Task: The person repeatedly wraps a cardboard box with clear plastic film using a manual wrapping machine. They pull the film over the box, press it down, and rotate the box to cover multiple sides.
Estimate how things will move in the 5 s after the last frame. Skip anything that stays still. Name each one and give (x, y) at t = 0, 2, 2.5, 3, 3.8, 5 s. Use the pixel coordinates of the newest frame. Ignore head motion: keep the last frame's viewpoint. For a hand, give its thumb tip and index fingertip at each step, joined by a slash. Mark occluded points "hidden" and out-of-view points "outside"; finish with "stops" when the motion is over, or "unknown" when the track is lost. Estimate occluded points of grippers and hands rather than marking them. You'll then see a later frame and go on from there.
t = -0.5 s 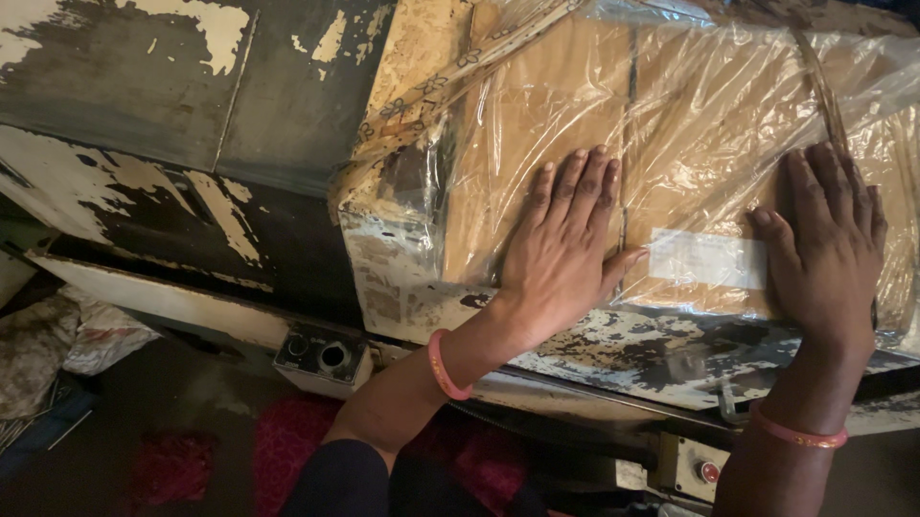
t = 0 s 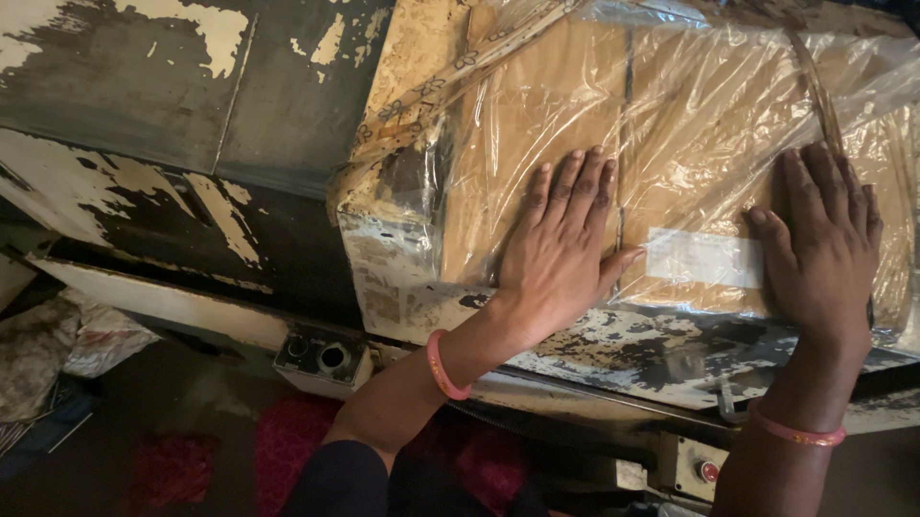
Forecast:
sliding machine door with plastic-wrapped cardboard cover: (644, 201) (644, 201) (644, 201) (593, 318) (413, 194) (318, 147)
thin steel rod: hidden hidden hidden hidden (640, 377) (585, 111)
left hand: (639, 248)/(601, 164) (589, 279)/(588, 245) (786, 422)/(781, 369) (803, 384)/(774, 384) (546, 325)/(538, 339) (463, 343)/(463, 344)

